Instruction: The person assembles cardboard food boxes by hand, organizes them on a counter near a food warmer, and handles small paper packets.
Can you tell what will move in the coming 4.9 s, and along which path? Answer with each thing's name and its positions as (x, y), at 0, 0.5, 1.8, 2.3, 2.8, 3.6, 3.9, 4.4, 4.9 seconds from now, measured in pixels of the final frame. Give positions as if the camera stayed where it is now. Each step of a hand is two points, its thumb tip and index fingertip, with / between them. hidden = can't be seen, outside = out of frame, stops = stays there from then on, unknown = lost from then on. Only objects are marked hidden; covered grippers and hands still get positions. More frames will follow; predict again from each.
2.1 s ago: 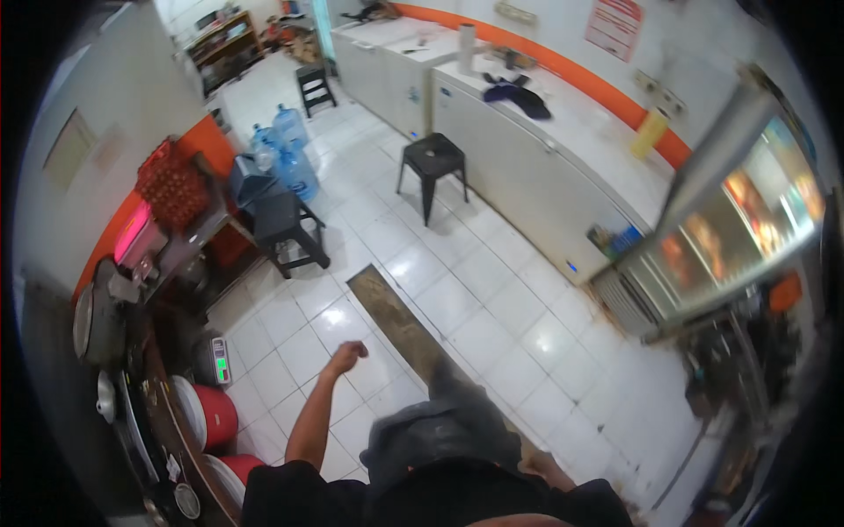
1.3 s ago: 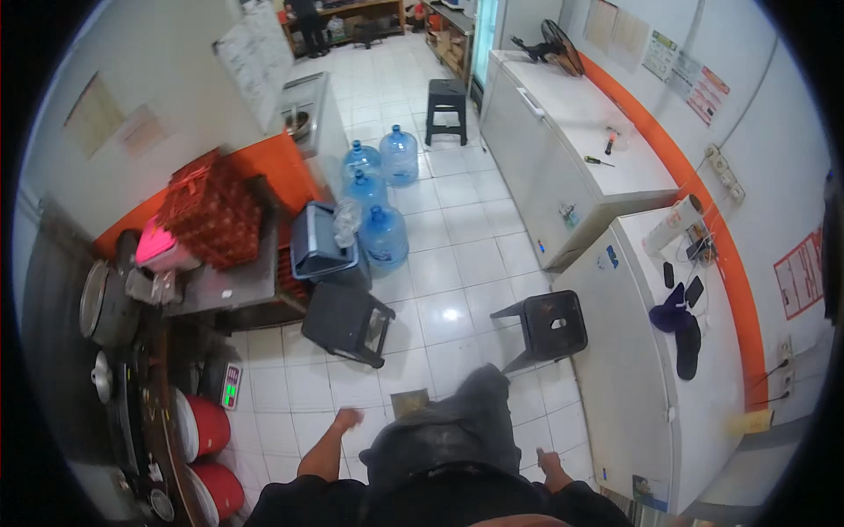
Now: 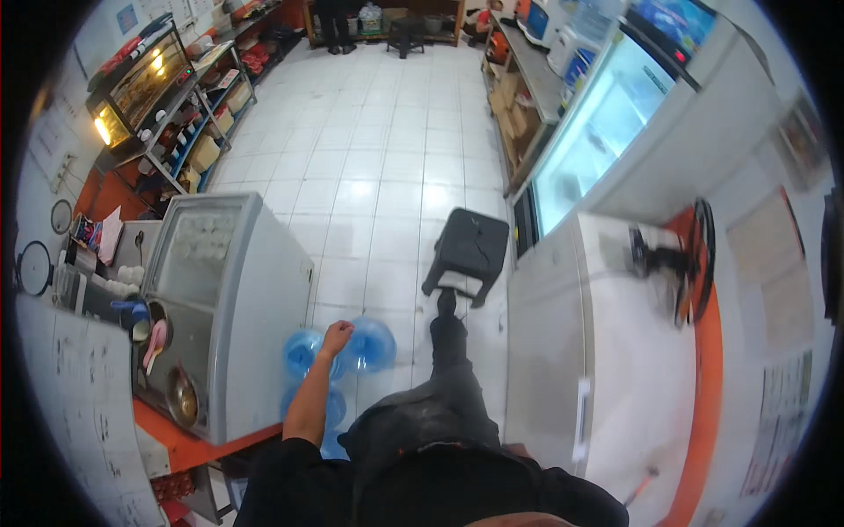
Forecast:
left hand: (351, 332)/(352, 333) (374, 329)/(379, 333) (318, 131)/(321, 132) (289, 120)/(291, 123) (208, 100)/(210, 103) (174, 112)/(177, 116) (164, 82)/(166, 84) (177, 37)/(174, 34) (173, 42)/(171, 42)
right hand: (504, 444)/(507, 445) (483, 160)/(483, 162) (365, 73)/(369, 75) (276, 66)/(276, 67) (192, 38)/(190, 40) (150, 61)/(146, 61) (203, 85)/(203, 89) (204, 66)/(203, 69) (200, 62)/(198, 65)

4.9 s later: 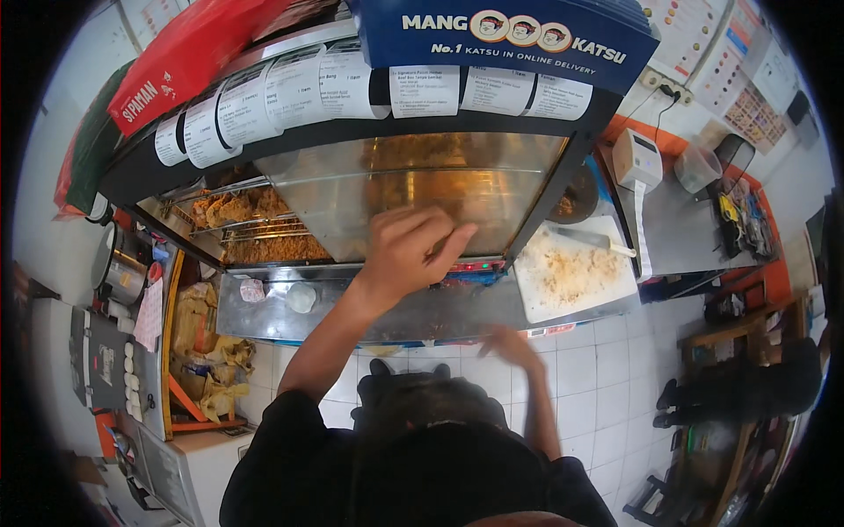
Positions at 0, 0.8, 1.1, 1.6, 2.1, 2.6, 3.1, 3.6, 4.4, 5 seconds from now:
blue and orange cardboard food box with white inside: hidden hidden hidden hidden hidden (349, 400) (424, 450) (515, 424) (520, 412) (453, 409)
left hand: (460, 230)/(456, 212) (360, 379)/(367, 375) (339, 398)/(346, 393) (347, 369)/(350, 365) (212, 388)/(208, 348) (327, 442)/(323, 426) (427, 481)/(417, 458) (501, 448)/(501, 444) (518, 430)/(513, 430) (439, 417)/(442, 415)
right hand: (487, 342)/(475, 340) outside outside unknown

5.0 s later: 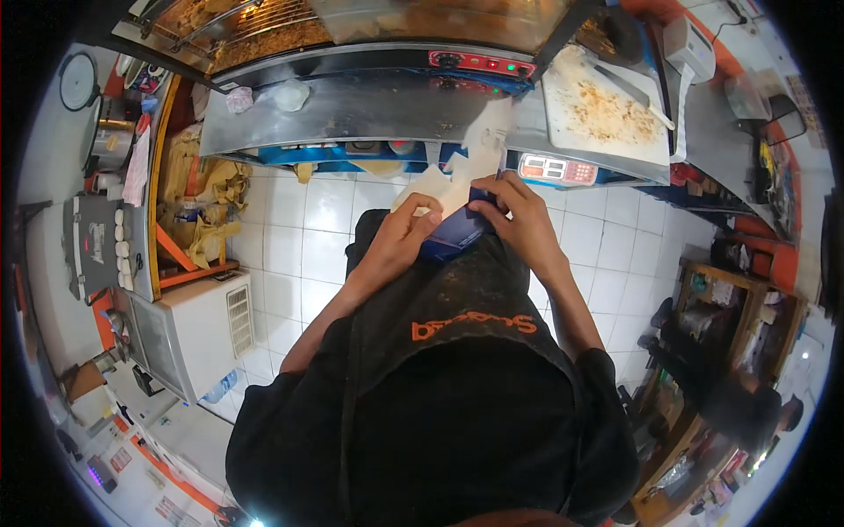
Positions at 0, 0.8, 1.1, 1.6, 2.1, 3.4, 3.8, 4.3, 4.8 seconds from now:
blue and orange cardboard food box with white inside: (455, 204) (391, 207) (383, 189) (368, 157) (407, 165) (492, 90) (497, 95) (483, 106) (501, 91)
left hand: (435, 212)/(439, 214) (389, 233)/(390, 237) (396, 241)/(400, 239) (396, 175)/(399, 165) (425, 144)/(431, 142) (466, 184)/(474, 154) (469, 180)/(477, 146) (478, 173)/(477, 155) (474, 144)/(474, 135)
right hand: (478, 206)/(478, 183) (404, 229)/(395, 210) (414, 242)/(405, 241) (400, 214)/(410, 176) (465, 207)/(464, 172) (529, 120)/(547, 113) unknown

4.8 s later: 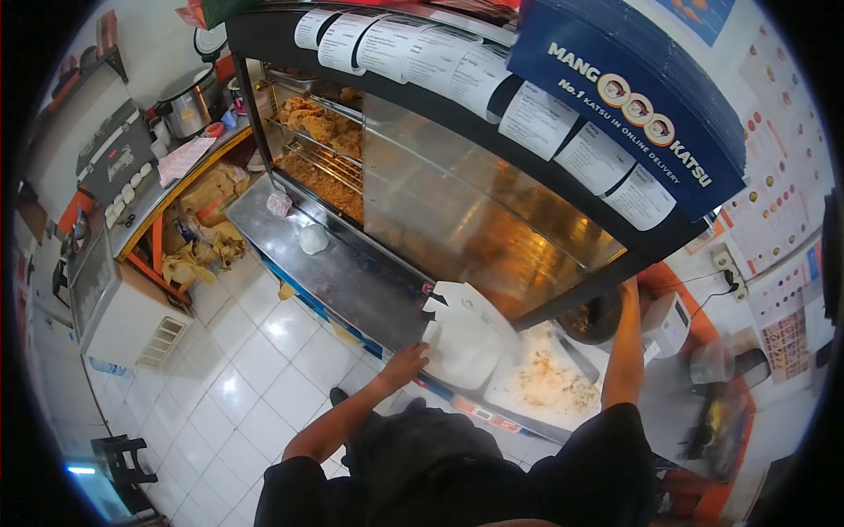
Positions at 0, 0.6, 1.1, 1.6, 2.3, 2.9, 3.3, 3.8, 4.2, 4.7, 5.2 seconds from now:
blue and orange cardboard food box with white inside: (467, 337) (454, 337) (443, 333) (436, 330) (432, 348) (460, 340) (454, 340) (444, 341) stops
blue and orange cardboard food box with white inside: hidden hidden hidden hidden hidden hidden hidden hidden hidden (244, 271) (306, 371)
bunch of flat blue box blanks: hidden (771, 241) hidden hidden (749, 107) (764, 122) (751, 109) hidden hidden hidden hidden
left hand: (422, 369)/(426, 362) (421, 382)/(424, 363) (405, 374)/(413, 370) (395, 367)/(405, 362) (380, 370)/(388, 367) (408, 369)/(426, 361) (411, 375)/(422, 361) (411, 385)/(419, 370) (381, 374)/(381, 348) (232, 340)/(233, 311) (275, 384)/(286, 376)
right hand: (618, 258)/(619, 253) (769, 291)/(771, 288) outside (734, 19)/(725, 32) outside outside (693, 1)/outside unknown

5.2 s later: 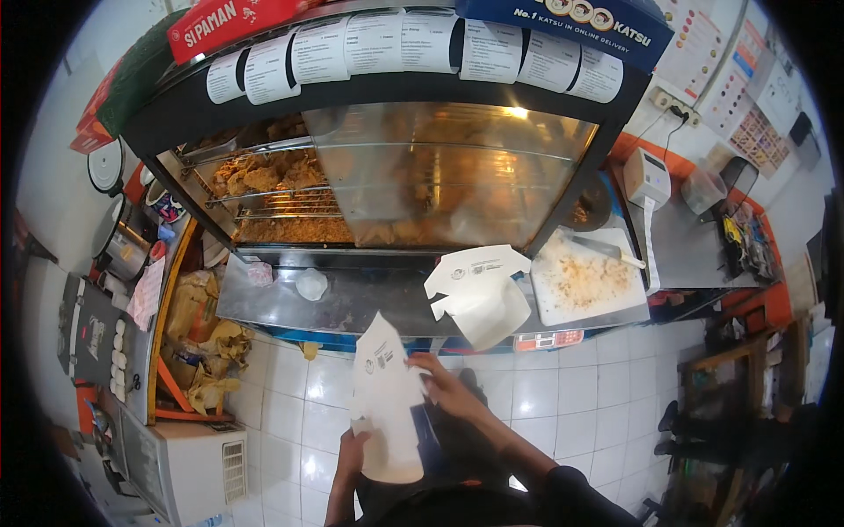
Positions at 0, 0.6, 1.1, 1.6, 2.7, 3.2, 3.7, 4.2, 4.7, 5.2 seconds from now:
blue and orange cardboard food box with white inside: (389, 402) (396, 383) (380, 404) (382, 402) (410, 387) (426, 379) (405, 369) (389, 363) (379, 355) (382, 350)
left hand: (367, 434)/(371, 420) (378, 436)/(378, 427) (384, 446)/(386, 444) (405, 455)/(398, 450) (405, 444)/(414, 433) (424, 411)/(417, 374) (367, 347)/(377, 341) (350, 353)/(359, 346) (354, 351)/(363, 341) (366, 344)/(379, 340)
right hand: (423, 386)/(408, 367) (401, 380)/(402, 358) (395, 437)/(391, 430) (412, 434)/(399, 431) (413, 340)/(404, 326) (439, 330)/(421, 322) (434, 388)/(416, 371) (420, 392)/(401, 372) (414, 383)/(399, 360) (417, 378)/(405, 356)

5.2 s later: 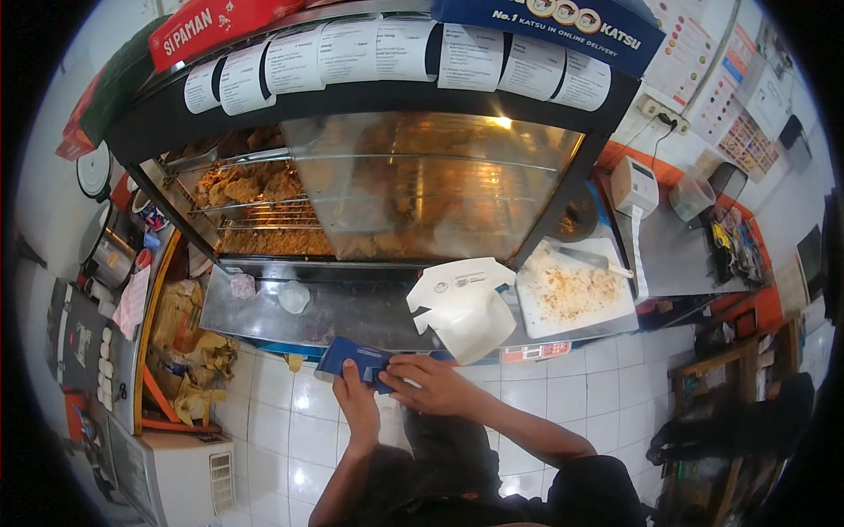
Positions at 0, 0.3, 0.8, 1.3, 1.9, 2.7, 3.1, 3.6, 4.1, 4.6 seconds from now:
blue and orange cardboard food box with white inside: (361, 368) (359, 366) (364, 361) (376, 371) (377, 384) (388, 316) (372, 321) (373, 306) stops
left hand: (345, 362)/(358, 357) (344, 362)/(357, 358) (357, 363)/(367, 363) (370, 372)/(381, 370) (337, 375)/(347, 368) (379, 389)/(377, 375) (424, 376)/(408, 355) (391, 386)/(385, 376) (382, 389)/(377, 379) (383, 392)/(378, 383)
right hand: (397, 396)/(385, 374) (400, 394)/(384, 380) (401, 389)/(384, 378) (401, 381)/(389, 373) (409, 427)/(404, 389) (401, 283)/(392, 273) (377, 291)/(366, 283) (440, 347)/(441, 341) (452, 383)/(455, 383) (453, 376)/(455, 373)

